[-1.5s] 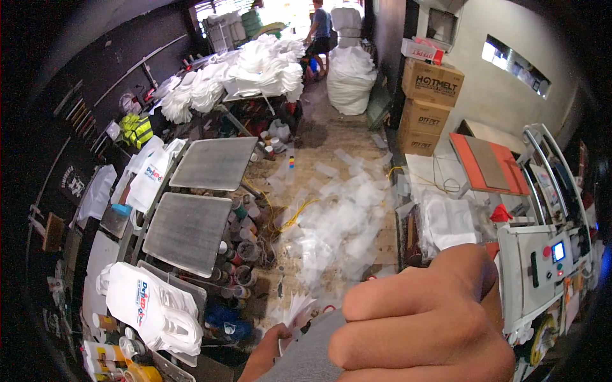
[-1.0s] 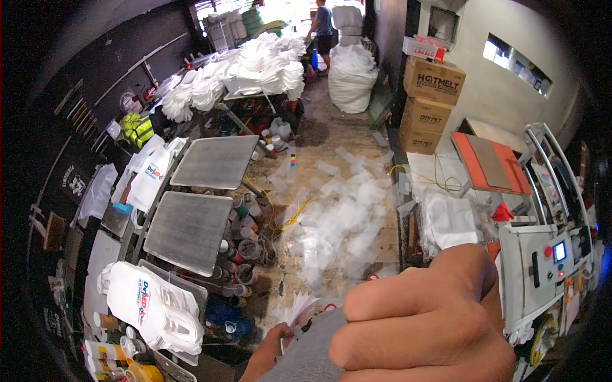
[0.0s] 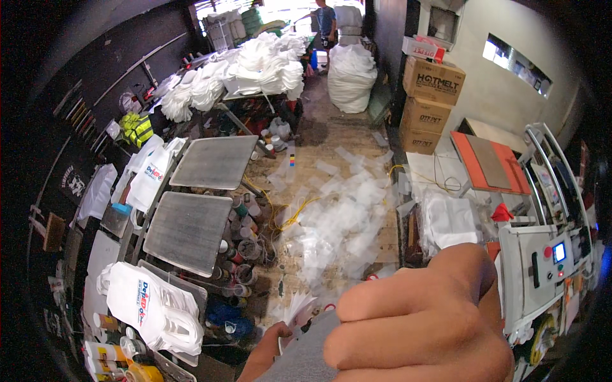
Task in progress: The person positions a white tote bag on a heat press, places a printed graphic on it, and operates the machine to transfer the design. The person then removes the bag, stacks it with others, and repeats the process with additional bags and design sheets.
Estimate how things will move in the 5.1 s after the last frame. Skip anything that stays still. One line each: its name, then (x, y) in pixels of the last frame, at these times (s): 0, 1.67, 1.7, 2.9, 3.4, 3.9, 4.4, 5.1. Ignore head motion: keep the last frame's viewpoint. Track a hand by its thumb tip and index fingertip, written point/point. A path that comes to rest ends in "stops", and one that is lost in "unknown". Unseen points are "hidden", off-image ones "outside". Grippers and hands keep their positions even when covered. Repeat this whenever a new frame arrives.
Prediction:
bunch of printed white tote bags: (297, 311) (275, 242) (276, 238) (324, 227) (256, 239) (145, 319) (150, 307) (150, 307)
left hand: (293, 334)/(286, 332) (255, 259)/(257, 255) (260, 256)/(261, 253) (305, 247)/(274, 227) (250, 285)/(240, 282) (138, 361)/(132, 360) (150, 336)/(146, 336) (126, 338)/(127, 337)
right hand: outside/(360, 375) (352, 239)/(351, 227) (351, 239)/(349, 226) (361, 212)/(356, 204) (280, 204)/(275, 201) (133, 262)/(130, 258) (161, 286)/(161, 274) (174, 267)/(179, 255)

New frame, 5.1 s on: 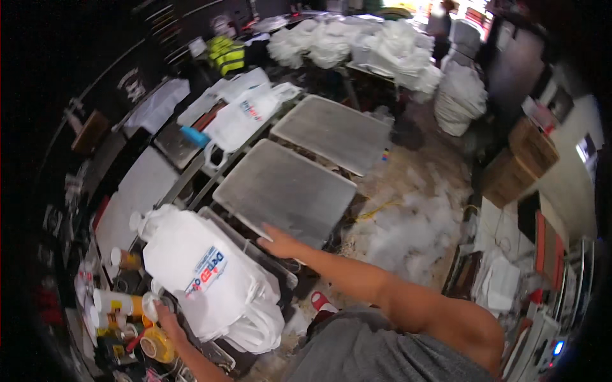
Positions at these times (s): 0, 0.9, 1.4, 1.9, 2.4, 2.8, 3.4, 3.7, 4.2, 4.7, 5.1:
plain white tote bag: (499, 284) (499, 284) (499, 284) (499, 284) (485, 271) (485, 264) (533, 238) (580, 228) (539, 256) (543, 252) (535, 257)
left hand: (159, 304)/(158, 298) (412, 287)/(413, 274) (404, 254)/(398, 248) (451, 230)/(444, 225) (499, 251)/(500, 248) (508, 233)/(512, 229) (550, 201)/(553, 203) (580, 188)/(584, 185) (541, 229)/(544, 229) (543, 228)/(546, 227) (548, 249)/(552, 250)
right hand: (264, 241)/(270, 225) (418, 368)/(412, 374) (482, 309)/(476, 317) (497, 296)/(493, 304) (490, 292)/(489, 297) (504, 284)/(503, 285) (555, 259)/(552, 262) (593, 238)/(594, 242) (539, 271)/(539, 273) (544, 267)/(546, 268) (547, 259)/(550, 264)

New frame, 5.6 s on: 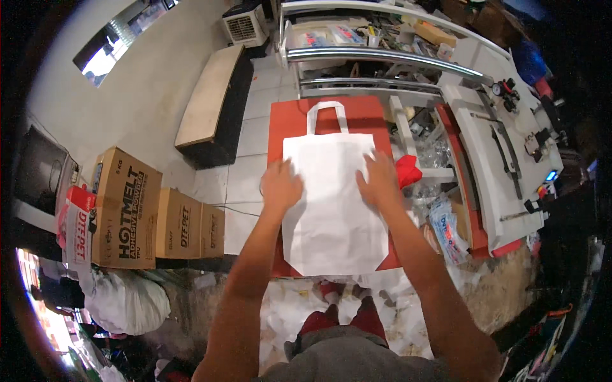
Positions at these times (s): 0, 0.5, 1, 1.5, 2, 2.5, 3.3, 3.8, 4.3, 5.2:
DepEd logo transfer sheet: hidden hidden hidden hidden hidden hidden (434, 293) (341, 198) (333, 191) (333, 191)
left hand: (298, 179)/(288, 165) (285, 239)/(280, 244) (284, 235)/(279, 240) (252, 246)/(253, 245) (282, 342)/(281, 343) (352, 321)/(346, 322) (408, 297)/(409, 281) (302, 190)/(292, 182) (313, 218)/(303, 199) (312, 218)/(303, 199)
right hand: (362, 175)/(369, 159) (384, 228)/(390, 233) (385, 225)/(390, 228) (406, 235)/(408, 238) (444, 269)/(447, 269) (454, 256)/(455, 255) (451, 268)/(448, 266) (383, 192)/(392, 178) (360, 215)/(368, 196) (360, 215)/(369, 194)

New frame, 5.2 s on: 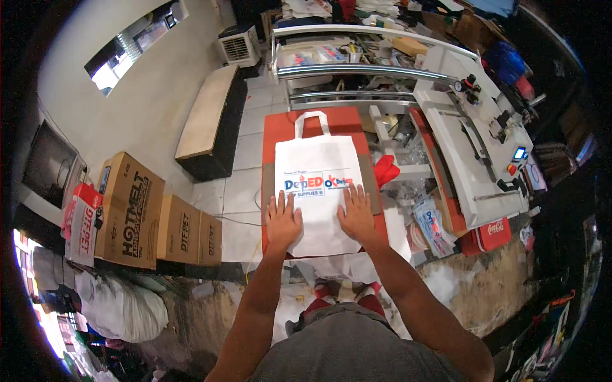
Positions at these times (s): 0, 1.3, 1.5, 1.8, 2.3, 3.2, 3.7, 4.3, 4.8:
sliding heat press head: (475, 148) (475, 148) (475, 148) (463, 159) (403, 169) (296, 168) stops
left hand: (298, 212)/(290, 195) (282, 329)/(281, 331) (276, 319)/(275, 321) (271, 323)/(268, 323) (299, 323)/(295, 322) (337, 370)/(339, 372) (330, 339)/(331, 339) (456, 242)/(457, 237) (488, 185)/(485, 178)

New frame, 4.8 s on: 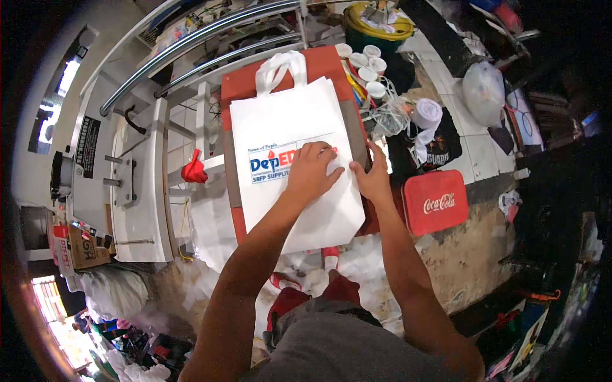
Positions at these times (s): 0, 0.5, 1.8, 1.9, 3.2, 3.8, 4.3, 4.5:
bunch of printed white tote bags: (295, 164) (295, 164) (291, 181) (289, 198) outside outside outside outside
clear transfer film: (290, 160) (151, 138) hidden hidden hidden hidden hidden hidden
left hand: (336, 168)/(330, 156) (118, 161)/(119, 167) (259, 219)/(260, 213) (257, 234)/(257, 227) outside outside outside outside
right hand: (353, 164)/(372, 144) (355, 165)/(371, 145) (387, 206)/(392, 195) (387, 219)/(390, 207) (350, 372)/(331, 381) outside outside outside

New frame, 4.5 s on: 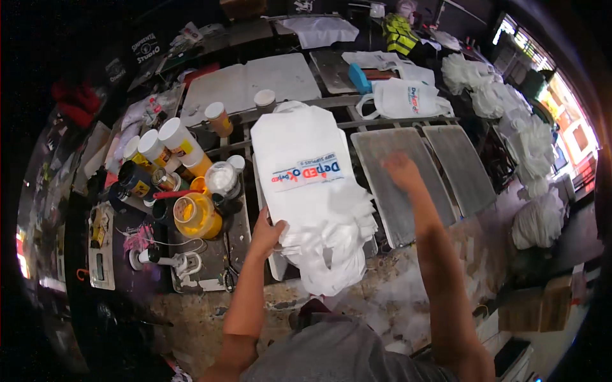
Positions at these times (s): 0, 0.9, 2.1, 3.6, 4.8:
bunch of printed white tote bags: (306, 172) (330, 192) (314, 179) hidden hidden
left hand: (283, 223)/(275, 205) (315, 230)/(302, 210) (279, 231)/(266, 213) (438, 304)/(433, 301) (488, 365)/(480, 365)
right hand: (384, 164)/(395, 156) (404, 355)/(404, 358) (371, 222)/(375, 206) outside outside

